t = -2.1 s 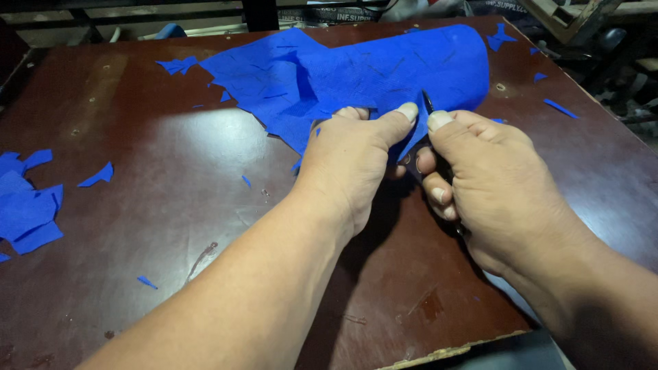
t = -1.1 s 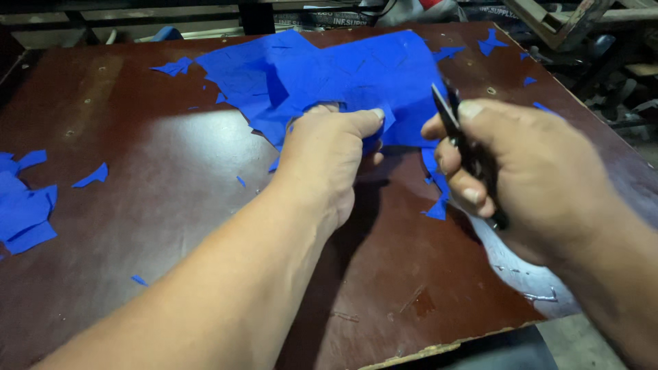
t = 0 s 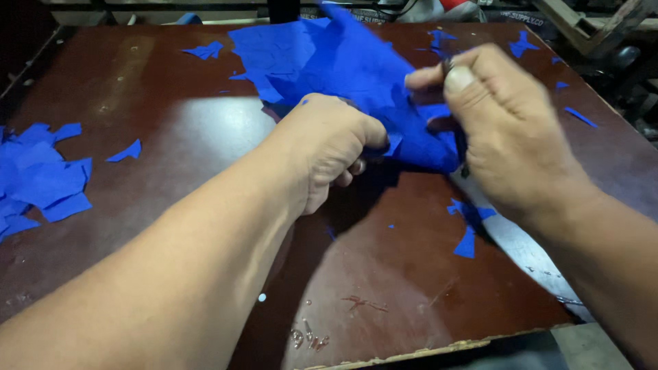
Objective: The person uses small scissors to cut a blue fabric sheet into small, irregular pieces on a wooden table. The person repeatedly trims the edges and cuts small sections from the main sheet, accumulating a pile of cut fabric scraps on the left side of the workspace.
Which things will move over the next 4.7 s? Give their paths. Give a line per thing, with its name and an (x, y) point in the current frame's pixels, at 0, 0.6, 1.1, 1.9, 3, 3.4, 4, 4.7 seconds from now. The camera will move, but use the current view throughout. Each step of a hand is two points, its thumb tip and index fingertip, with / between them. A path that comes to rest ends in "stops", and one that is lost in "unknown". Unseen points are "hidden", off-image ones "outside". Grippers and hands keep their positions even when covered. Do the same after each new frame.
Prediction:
small black scissors: (452, 87) (451, 145) (440, 127) (416, 163) (404, 150) (401, 147) (400, 148) (400, 140)
large blue fabric sheet: (344, 77) (354, 82) (357, 81) (367, 73) (360, 71) (356, 70) stops
left hand: (390, 144)/(361, 132) (361, 110)/(356, 112) (353, 107)/(340, 103) (358, 105)/(338, 98) (364, 111)/(342, 119) (363, 113)/(341, 120) (363, 120)/(342, 116) (360, 114)/(346, 124)
right hand: (449, 68)/(435, 88) (449, 97)/(420, 122) (431, 86)/(407, 105) (396, 133)/(381, 161) (384, 123)/(396, 155) (379, 119)/(389, 152) (376, 116)/(392, 147) (378, 112)/(396, 147)

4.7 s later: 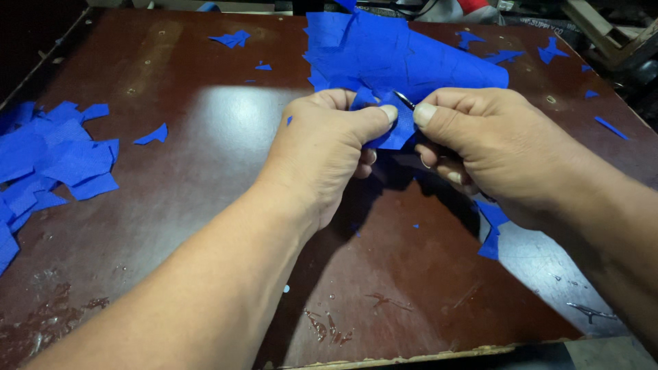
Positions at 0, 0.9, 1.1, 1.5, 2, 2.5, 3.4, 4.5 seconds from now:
small black scissors: (434, 139) (452, 126) (454, 127) (451, 145) (460, 138) (454, 130) (475, 143) (538, 121)
large blue fabric sheet: (393, 64) (391, 63) (394, 64) (393, 64) (396, 64) (393, 62) (398, 70) (461, 117)
left hand: (393, 110)/(379, 119) (393, 118)/(360, 122) (377, 99)/(379, 100) (393, 106)/(384, 112) (391, 104)/(376, 105) (393, 106)/(389, 109) (410, 120)/(388, 119) (451, 21)/(428, 54)
right hand: (413, 109)/(429, 146) (425, 107)/(416, 139) (431, 102)/(436, 136) (421, 103)/(436, 138) (433, 107)/(414, 146) (431, 102)/(420, 133) (439, 114)/(446, 115) (497, 77)/(527, 78)

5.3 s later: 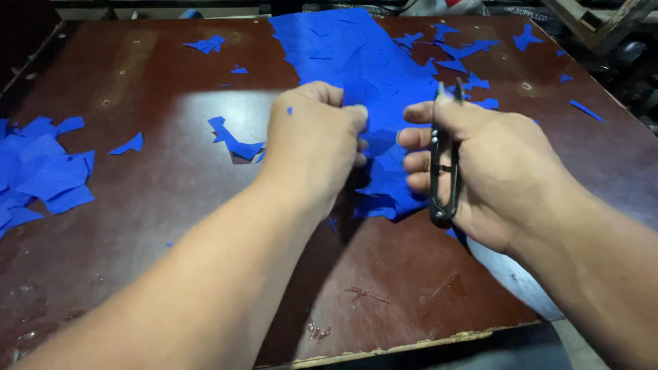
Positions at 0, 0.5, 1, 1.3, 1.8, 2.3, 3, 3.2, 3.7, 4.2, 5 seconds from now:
small black scissors: (444, 154) (432, 156) (418, 160) stops
large blue fabric sheet: (370, 92) (370, 91) (358, 92) (354, 89) (347, 88) stops
left hand: (359, 113)/(344, 113) (346, 95)/(337, 93) (364, 104)/(347, 109) (366, 108)/(351, 111) (368, 112)/(353, 114) (362, 107)/(347, 112) (361, 107)/(348, 113) (362, 109)/(346, 114) (368, 114)/(356, 117) (378, 120)/(364, 120) (377, 118)/(358, 110)
right hand: (439, 95)/(409, 114) (415, 107)/(391, 122) (399, 123)/(383, 140) (397, 122)/(382, 142) (398, 122)/(383, 144) (395, 124)/(382, 143) (392, 125)/(382, 146) (393, 125)/(380, 146) (397, 127)/(380, 146) (395, 125)/(398, 150) (396, 124)/(401, 149)

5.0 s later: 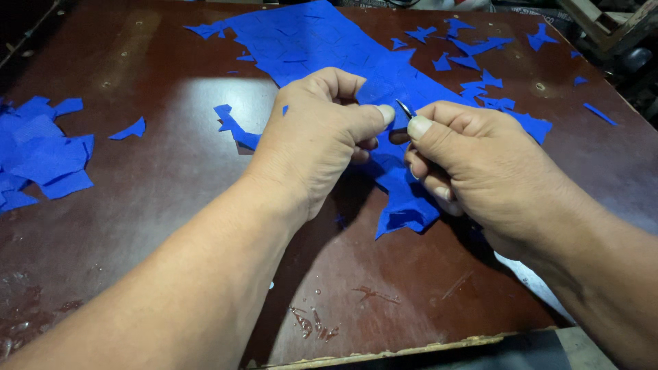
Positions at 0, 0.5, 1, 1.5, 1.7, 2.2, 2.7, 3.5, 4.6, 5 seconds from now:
left hand: (392, 112)/(373, 103) (379, 105)/(369, 94) (374, 93)/(370, 97) (382, 101)/(365, 97) (382, 100)/(365, 101) (382, 95)/(371, 101) (387, 97)/(377, 98) (384, 100)/(381, 103) (388, 99)/(370, 96) (390, 103)/(372, 103)
right hand: (411, 119)/(416, 146) (417, 114)/(396, 141) (411, 118)/(389, 151) (407, 118)/(397, 146) (405, 123)/(395, 147) (404, 125)/(390, 149) (405, 131)/(393, 153) (407, 124)/(391, 150) (418, 115)/(418, 158) (420, 118)/(418, 154)

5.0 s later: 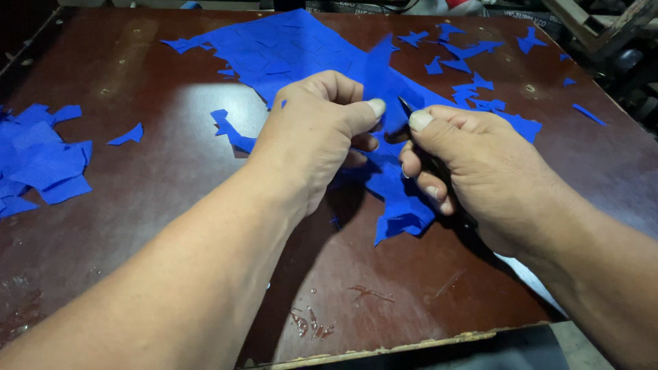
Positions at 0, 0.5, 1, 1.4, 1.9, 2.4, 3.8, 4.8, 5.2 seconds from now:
small blue fabric piece: (382, 87) (380, 85) (376, 79) (388, 93) (390, 94) (392, 94) (393, 98) (377, 88) (382, 97)
left hand: (382, 105)/(364, 106) (380, 101)/(363, 88) (373, 95)/(349, 91) (381, 102)/(357, 107) (392, 101)/(362, 114) (385, 101)/(363, 117) (396, 112)/(366, 122) (378, 98)/(356, 110) (381, 99)/(368, 107)
right hand: (411, 119)/(410, 154) (414, 113)/(413, 153) (417, 107)/(409, 137) (411, 114)/(414, 148) (413, 111)/(411, 150) (412, 112)/(415, 148) (410, 116)/(403, 137) (422, 108)/(403, 129) (414, 117)/(413, 165)

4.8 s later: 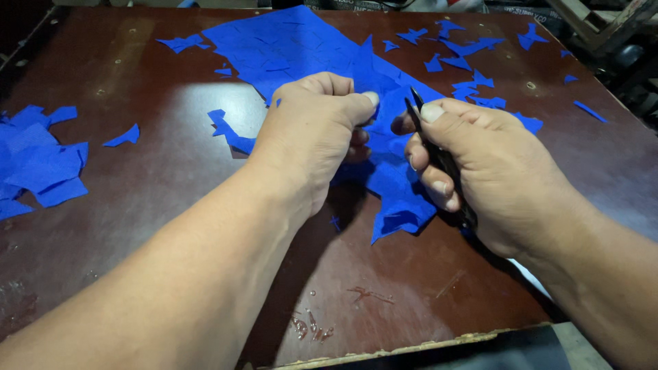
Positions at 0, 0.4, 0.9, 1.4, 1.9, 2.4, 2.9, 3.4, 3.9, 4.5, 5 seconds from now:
small black scissors: (440, 159) (435, 163) (432, 164) (435, 165) (432, 165) (431, 164) (433, 161) (433, 163) (439, 155) (437, 162) (450, 144)
small blue fabric piece: (376, 87) (381, 96) (380, 100) (384, 104) (383, 140) (384, 139) (387, 128) (390, 133) (378, 117) (380, 104) (401, 149)
left hand: (377, 97)/(355, 110) (380, 98)/(367, 106) (370, 87)/(367, 107) (379, 112)/(367, 106) (384, 107)/(374, 119) (386, 108)/(375, 105) (386, 103)/(372, 114) (392, 107)/(378, 117) (372, 94)/(363, 103) (368, 94)/(358, 91) (404, 128)/(395, 129)
right hand: (422, 107)/(403, 128) (413, 116)/(412, 165) (411, 123)/(411, 163) (413, 120)/(412, 162) (406, 119)/(412, 161) (407, 117)/(411, 158) (407, 115)/(414, 157) (408, 117)/(414, 157) (422, 107)/(402, 125) (419, 110)/(394, 128) (411, 131)/(420, 113)

